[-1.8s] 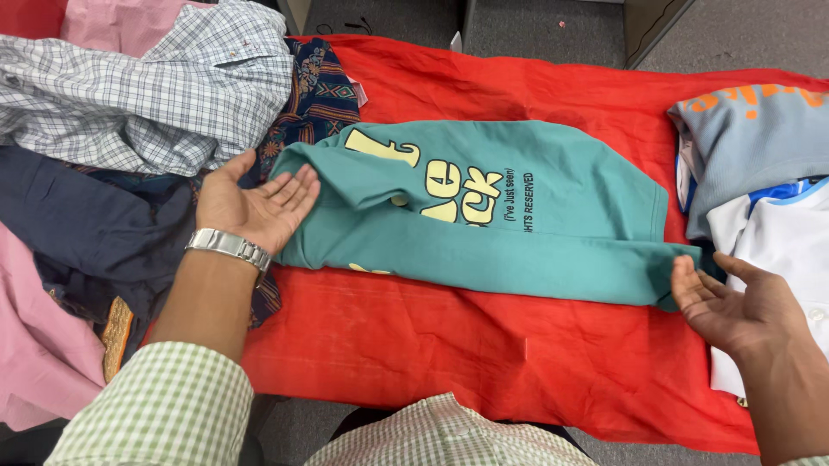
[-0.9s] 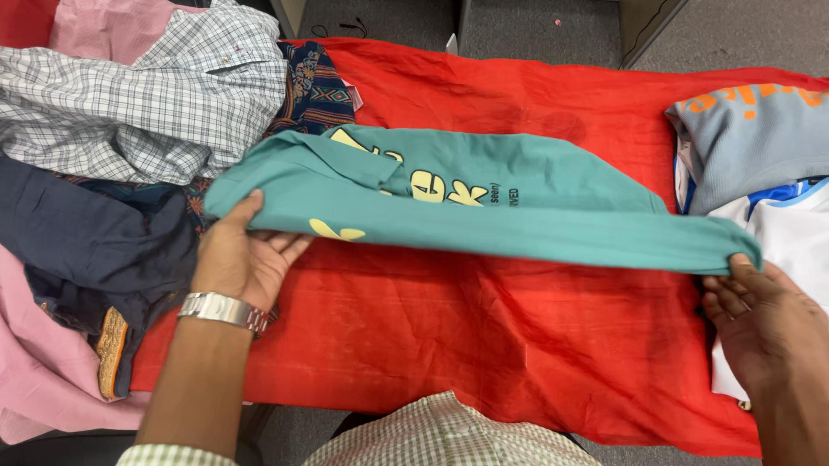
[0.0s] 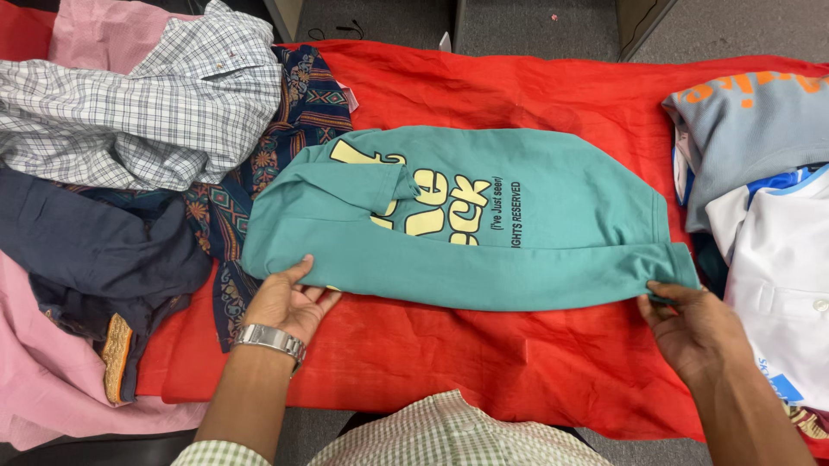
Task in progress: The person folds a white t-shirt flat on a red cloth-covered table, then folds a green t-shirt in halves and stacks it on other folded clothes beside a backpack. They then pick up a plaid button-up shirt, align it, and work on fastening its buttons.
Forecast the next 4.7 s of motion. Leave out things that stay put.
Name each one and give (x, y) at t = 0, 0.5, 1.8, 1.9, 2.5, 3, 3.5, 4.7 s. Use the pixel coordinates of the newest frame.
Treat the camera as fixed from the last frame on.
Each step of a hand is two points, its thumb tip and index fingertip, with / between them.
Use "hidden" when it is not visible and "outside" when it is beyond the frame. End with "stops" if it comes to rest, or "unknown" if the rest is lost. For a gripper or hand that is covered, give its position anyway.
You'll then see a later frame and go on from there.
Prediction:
green t-shirt with yellow lettering: (464, 223) (465, 226) (425, 228) (425, 228) (427, 219) stops
left hand: (311, 257)/(309, 246) (300, 286)/(300, 286) (231, 263)/(194, 257) (260, 259)/(200, 237) (323, 230)/(341, 232) (334, 236)/(342, 241) (307, 227)/(315, 226) (349, 236)/(351, 233)
right hand: (654, 284)/(664, 276) (655, 284)/(722, 274) (365, 289)/(374, 246) (359, 281)/(376, 243) (347, 254)/(342, 255) (362, 235)/(366, 229) (382, 230)/(376, 231) (385, 244)/(390, 253)

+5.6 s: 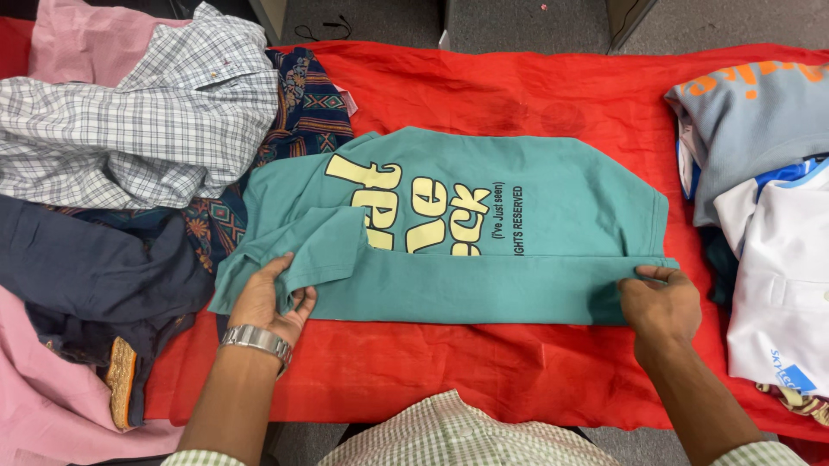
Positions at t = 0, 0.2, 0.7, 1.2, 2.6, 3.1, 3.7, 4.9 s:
green t-shirt with yellow lettering: (449, 230) (449, 228) (449, 228) (450, 231) (447, 223) (459, 241) (470, 262) (450, 261)
left hand: (293, 255)/(289, 254) (307, 268)/(298, 267) (306, 275)/(301, 269) (300, 228)/(307, 223) (285, 246)/(292, 256) (285, 280)/(282, 267) (316, 297)/(291, 303) (446, 224)/(437, 173)
right hand: (623, 286)/(642, 272) (624, 293)/(652, 280) (546, 317)/(532, 295) (552, 312)/(537, 300) (660, 263)/(652, 268) (705, 295)/(722, 297) (700, 309)/(712, 299) (480, 249)/(478, 226)

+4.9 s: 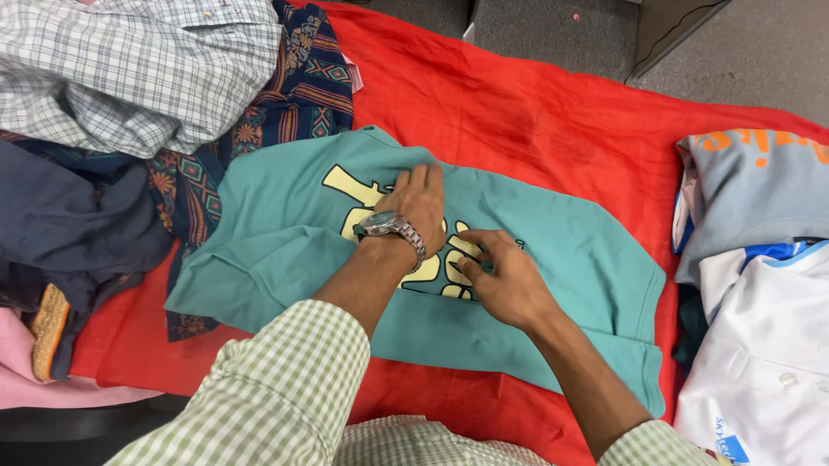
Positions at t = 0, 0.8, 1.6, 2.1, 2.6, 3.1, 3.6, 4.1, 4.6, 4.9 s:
green t-shirt with yellow lettering: (427, 265) (413, 269) (434, 282) (427, 274) (426, 269) (423, 280) (440, 290) (414, 287) stops
left hand: (432, 227)/(436, 171) (454, 214)/(467, 198) (353, 202)/(342, 156) (357, 160)/(319, 124) (333, 137)/(323, 75) (285, 214)/(303, 184) (252, 266)/(264, 240) (307, 316)/(330, 283) (347, 259)/(316, 246) (341, 264)/(319, 281)
right hand: (460, 262)/(464, 237) (481, 241)/(483, 190) (593, 296)/(584, 269) (624, 303)/(617, 275) (631, 303)/(639, 276) (642, 328)/(643, 303) (655, 354)/(660, 327) (481, 325)/(489, 267) (378, 315)/(381, 292) (391, 313)/(365, 300)

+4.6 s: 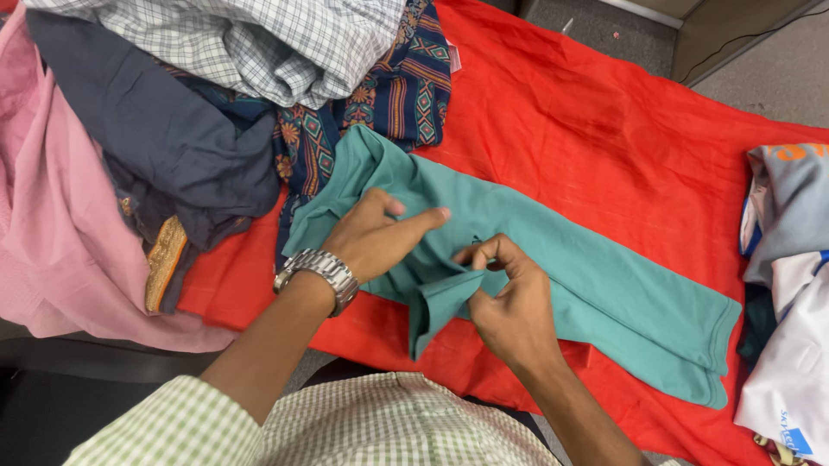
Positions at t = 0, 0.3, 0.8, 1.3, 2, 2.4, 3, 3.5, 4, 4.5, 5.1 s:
green t-shirt with yellow lettering: (499, 265) (496, 266) (509, 278) (526, 272) (512, 271) (512, 269) (505, 270) (517, 264) (512, 275) (515, 279) (498, 269)
left hand: (444, 229)/(397, 221) (427, 237)/(389, 259) (417, 237)/(413, 260) (399, 269)/(393, 268) (371, 295)/(337, 287) (349, 304)/(355, 294) (347, 311)/(338, 275) (350, 217)/(356, 212) (383, 191)/(378, 203) (399, 191)/(393, 183) (531, 309)/(520, 253)
right hand: (466, 285)/(471, 263) (476, 285)/(451, 272) (459, 277)/(452, 233) (457, 315)/(460, 302) (460, 322)/(445, 301) (457, 317)/(423, 263) (443, 287)/(421, 271) (466, 239)/(445, 244) (464, 240)/(456, 246) (478, 256)/(470, 268) (637, 315)/(667, 320)

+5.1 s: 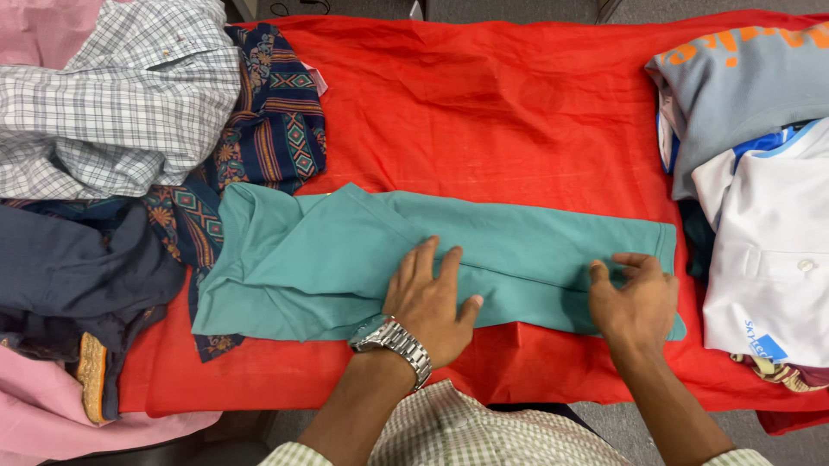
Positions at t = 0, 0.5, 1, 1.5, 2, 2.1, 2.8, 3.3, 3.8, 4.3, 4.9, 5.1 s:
green t-shirt with yellow lettering: (440, 265) (443, 261) (456, 260) (415, 265) (398, 266) (392, 260) (384, 270) (346, 273) (345, 262) (351, 259) (293, 259) (299, 261)
left hand: (472, 299)/(450, 246) (519, 273)/(491, 238) (598, 269)/(563, 248) (537, 214)/(529, 227) (534, 233)/(509, 225) (515, 235)/(490, 225) (484, 275)/(461, 247) (443, 235)/(464, 247) (409, 248)/(401, 244) (401, 268)/(385, 249) (236, 223)/(283, 236) (275, 250)/(264, 245)
right hand: (593, 268)/(626, 262) (619, 261)/(690, 263) (638, 255)/(668, 251) (587, 236)/(575, 240) (582, 248)/(591, 241) (567, 253)/(580, 248) (536, 274)/(545, 274) (453, 269)/(470, 250) (473, 260)/(477, 257) (451, 269)/(479, 262) (296, 252)/(321, 248) (299, 271)/(316, 267)

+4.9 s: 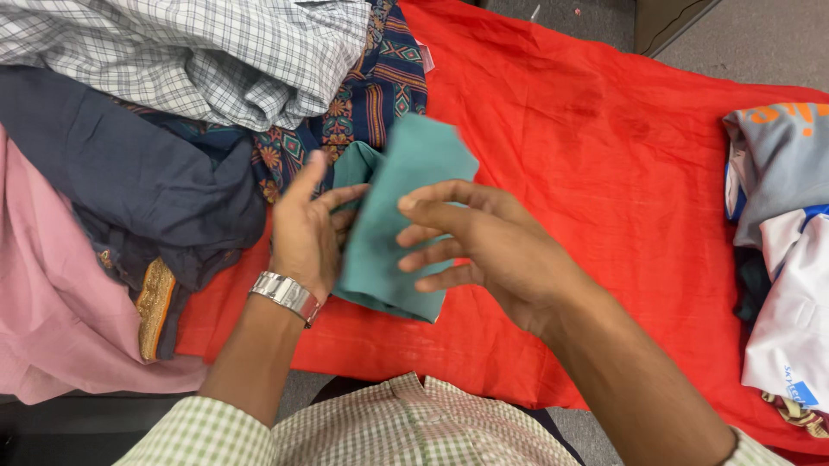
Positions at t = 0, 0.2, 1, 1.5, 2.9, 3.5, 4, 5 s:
green t-shirt with yellow lettering: (399, 217) (390, 222) (477, 225) (653, 238) (583, 239) (561, 216) (554, 207) (642, 201)
left hand: (350, 169)/(375, 194) (364, 205)/(344, 198) (498, 251)/(506, 204) (746, 153)/(680, 88) (561, 253)/(544, 236) (522, 226)/(512, 166) (538, 229)/(540, 180) (629, 174)/(606, 173)
right hand: (429, 208)/(437, 212) (409, 230)/(413, 231) (556, 217)/(489, 230) (753, 246)/(679, 217) (632, 255)/(616, 241) (583, 236)/(616, 188) (550, 240)/(572, 202) (677, 218)/(644, 218)

